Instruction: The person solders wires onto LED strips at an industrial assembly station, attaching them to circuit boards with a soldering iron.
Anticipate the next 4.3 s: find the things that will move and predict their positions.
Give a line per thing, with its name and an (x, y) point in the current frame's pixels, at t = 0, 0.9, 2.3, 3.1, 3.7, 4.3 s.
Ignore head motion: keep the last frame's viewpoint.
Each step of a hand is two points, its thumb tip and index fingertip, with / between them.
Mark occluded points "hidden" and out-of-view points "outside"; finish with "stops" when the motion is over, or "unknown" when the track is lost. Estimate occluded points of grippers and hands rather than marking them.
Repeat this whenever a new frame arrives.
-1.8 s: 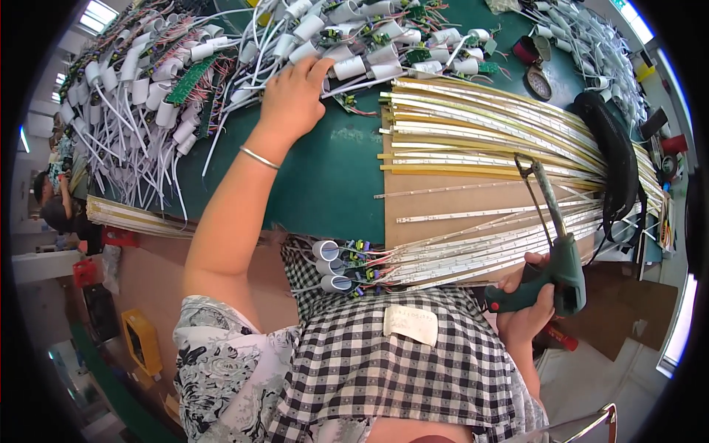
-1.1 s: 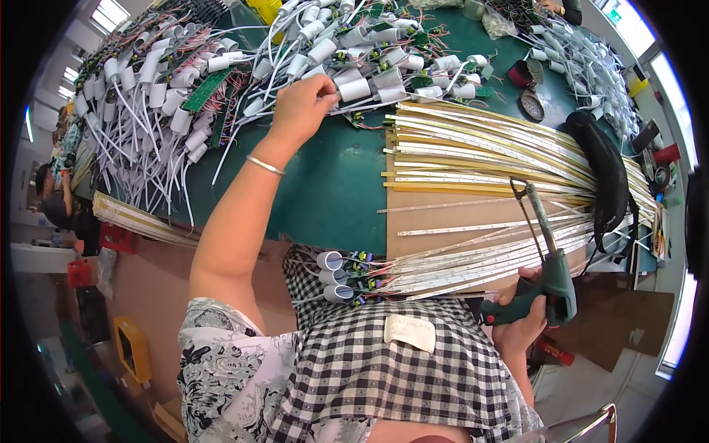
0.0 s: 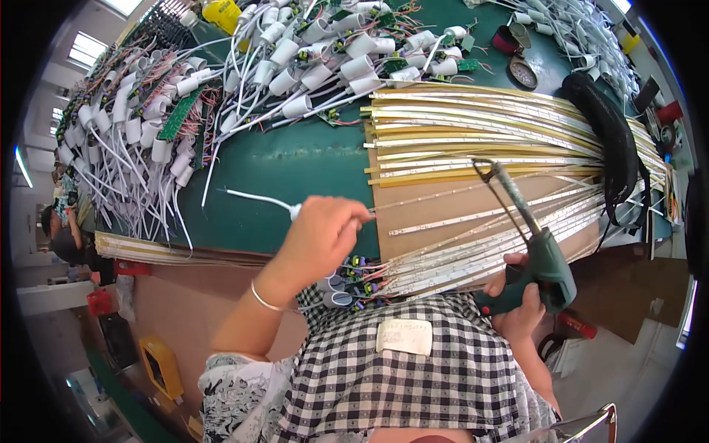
green soldering gun: (546, 259) (532, 261) (516, 291) (493, 308) (479, 302) (474, 301)
left hand: (357, 220)/(361, 218) (372, 243)/(372, 238) (370, 248)/(381, 241) stops
right hand: (535, 288)/(522, 252) (518, 290)/(505, 254) (495, 315)/(485, 282) (471, 323)/(470, 303) (463, 321)/(465, 297) (459, 323)/(465, 294)

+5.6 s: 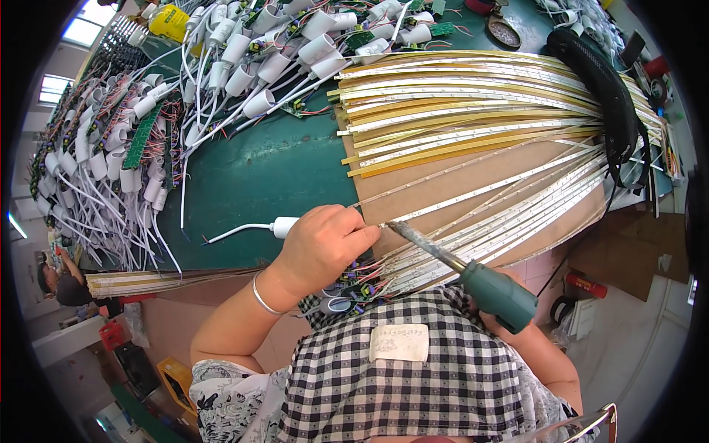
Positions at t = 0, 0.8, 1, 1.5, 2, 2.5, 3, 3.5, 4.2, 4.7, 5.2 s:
green soldering gun: (490, 288) (485, 286) (482, 284) (486, 286) (482, 285) (484, 287) (494, 288) (510, 275) (475, 183) (472, 187) (469, 187)
long white LED strip: (479, 192) (478, 191) (477, 191) (477, 191) (477, 192) (477, 191) (478, 192) (480, 191) (518, 176) stops
right hand: (472, 308)/(473, 283) (469, 311)/(469, 287) (468, 309)/(470, 284) (469, 311)/(470, 284) (468, 309)/(470, 282) (469, 312)/(470, 286) (475, 305)/(475, 283) (494, 298)/(484, 268) (462, 222)/(431, 176) (460, 228)/(426, 184) (456, 227)/(424, 187)

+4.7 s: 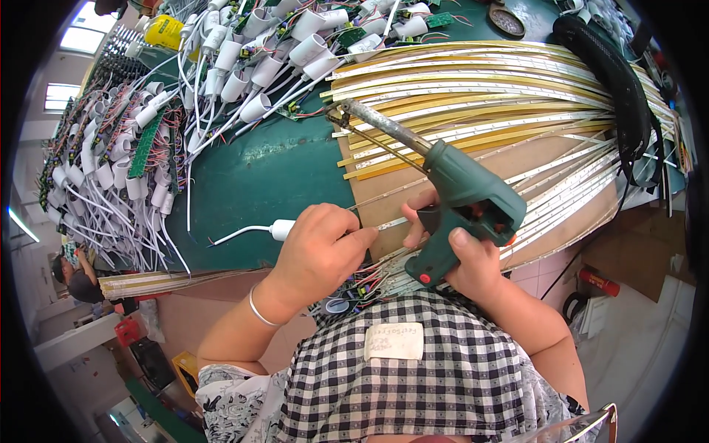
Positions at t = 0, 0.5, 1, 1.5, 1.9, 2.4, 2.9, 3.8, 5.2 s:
green soldering gun: (470, 188) (466, 188) (463, 189) (462, 187) (502, 193) (501, 288) (491, 286) (502, 285) (505, 282)
white end cap with cable and circuit board: (284, 230) (283, 230) (293, 220) (292, 220) (286, 223) (285, 223) (284, 222) (285, 223) (276, 219)
long white LED strip: (521, 177) (516, 178) (514, 178) (512, 177) (455, 199) (491, 186) (489, 185) stops
left hand: (360, 247)/(368, 235) (361, 236)/(361, 232) (370, 232)/(370, 229) (367, 234)/(367, 227) (365, 231)/(367, 225) (368, 230)/(369, 224) (368, 230)/(370, 224) (367, 231)/(369, 225) (352, 235)/(351, 223)
right hand: (454, 233)/(424, 185) (450, 232)/(421, 188) (447, 230)/(419, 187) (445, 229)/(418, 186) (490, 237)/(450, 191) (479, 308)/(479, 285) (473, 311)/(474, 282) (478, 305)/(476, 284) (480, 300)/(480, 279)

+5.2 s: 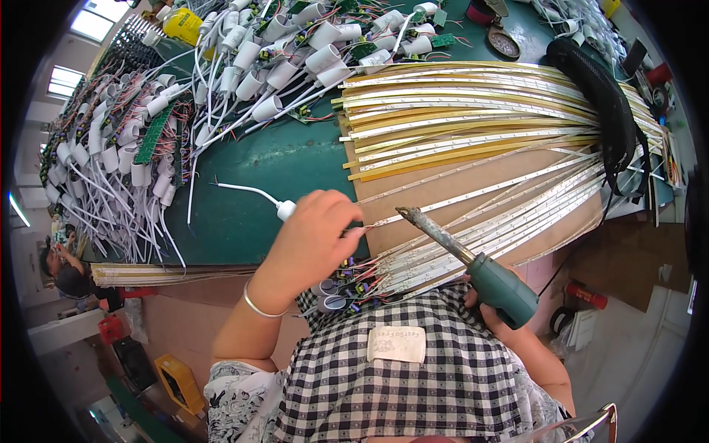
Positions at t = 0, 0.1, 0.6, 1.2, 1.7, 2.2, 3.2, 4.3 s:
green soldering gun: (496, 285) (501, 282) (531, 261) (547, 260) (549, 261) (543, 262) (466, 178) (461, 183)
white end cap with cable and circuit board: (287, 210) (272, 201) (302, 294) (315, 296) stops
white end cap with cable and circuit board: (267, 109) (267, 109) (267, 109) (202, 85) (139, 68) (278, 207) (294, 225) (277, 232)
long white LED strip: (479, 194) (480, 192) (475, 229) (483, 231) hidden hidden hidden hidden
long white LED strip: (460, 169) (460, 169) (460, 169) (460, 169) (460, 169) (460, 169) (394, 219) (391, 216)
left hand: (353, 235)/(354, 223) (336, 241)/(333, 218) (319, 298)/(321, 270) (300, 122)/(306, 108) (66, 90)/(84, 62) (353, 218)/(349, 204) (363, 233)/(358, 227) (352, 234)/(349, 235)
right hand: (473, 302)/(473, 282) (478, 299)/(482, 271) (515, 288)/(497, 253) (533, 283)/(519, 248) (533, 283)/(522, 247) (528, 286)/(512, 249) (463, 204)/(433, 167) (445, 218)/(420, 183)

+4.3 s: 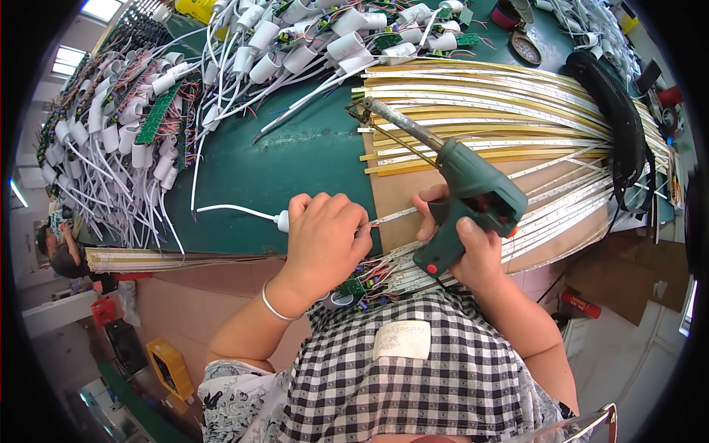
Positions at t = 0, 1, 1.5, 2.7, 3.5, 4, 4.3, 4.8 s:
green soldering gun: (479, 185) (476, 184) (477, 183) (544, 263) (523, 201) (472, 180) stops
white end cap with cable and circuit board: (284, 221) (281, 222) (282, 218) (286, 217) (296, 217) stops
long white LED strip: (405, 213) (402, 212) (402, 212) (493, 169) (469, 185) (407, 209) (405, 209) (513, 174)
left hand: (361, 228)/(358, 229) (359, 228)/(356, 231) (359, 226)/(355, 226) (375, 210)/(360, 216) (393, 213)/(376, 207) (380, 219)/(376, 216) (376, 224)/(379, 220) (372, 234)/(383, 220)
right hand: (462, 219)/(435, 181) (456, 220)/(436, 184) (458, 218)/(436, 181) (522, 294)/(513, 242) (513, 241)/(479, 190) (461, 218)/(431, 175) stops

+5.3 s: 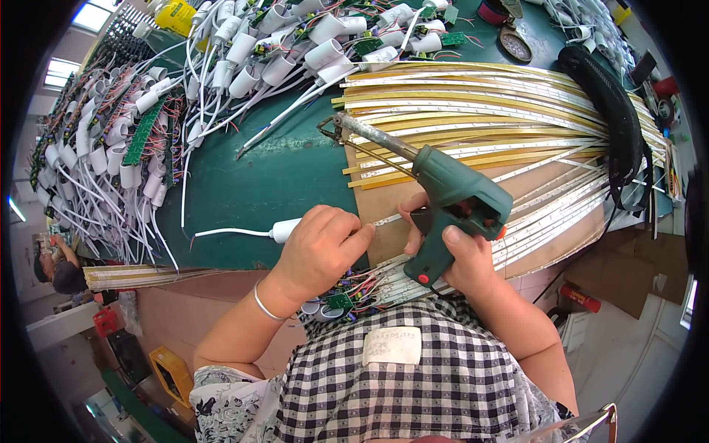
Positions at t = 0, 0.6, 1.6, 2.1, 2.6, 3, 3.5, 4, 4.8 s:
green soldering gun: (459, 189) (526, 263) (478, 293) (474, 295) (479, 293) (476, 291) (499, 279) (469, 186) (457, 189)
long white LED strip: (504, 176) (478, 186) (480, 187) (478, 187) (478, 187) (477, 187) (478, 187) (511, 172) (503, 175)
right hand: (446, 231)/(417, 188) (491, 297)/(474, 245) (458, 314)/(463, 284) (456, 314)/(462, 284) (458, 315)/(466, 283) (459, 311)/(459, 291) (469, 305)/(468, 266) (455, 225)/(425, 167) (438, 228)/(423, 178)

